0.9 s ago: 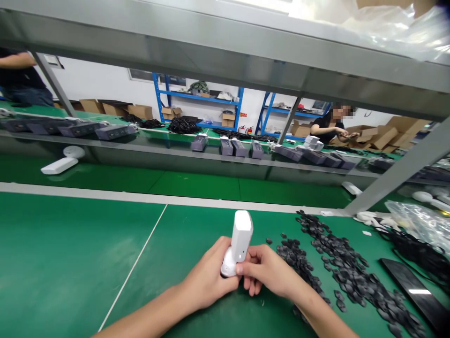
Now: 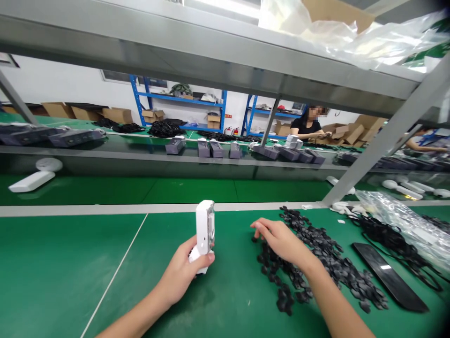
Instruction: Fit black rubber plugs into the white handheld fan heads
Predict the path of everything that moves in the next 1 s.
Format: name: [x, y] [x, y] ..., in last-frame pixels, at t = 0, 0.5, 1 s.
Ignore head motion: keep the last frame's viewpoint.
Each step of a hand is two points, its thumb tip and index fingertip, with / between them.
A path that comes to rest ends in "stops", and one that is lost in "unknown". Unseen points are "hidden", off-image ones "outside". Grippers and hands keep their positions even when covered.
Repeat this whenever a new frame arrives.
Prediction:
white handheld fan: [204, 238] [197, 181] [196, 179]
left hand: [216, 251]/[214, 247] [206, 193]/[198, 192] [200, 187]/[194, 185]
right hand: [256, 224]/[252, 234] [254, 242]/[249, 229] [256, 242]/[249, 237]

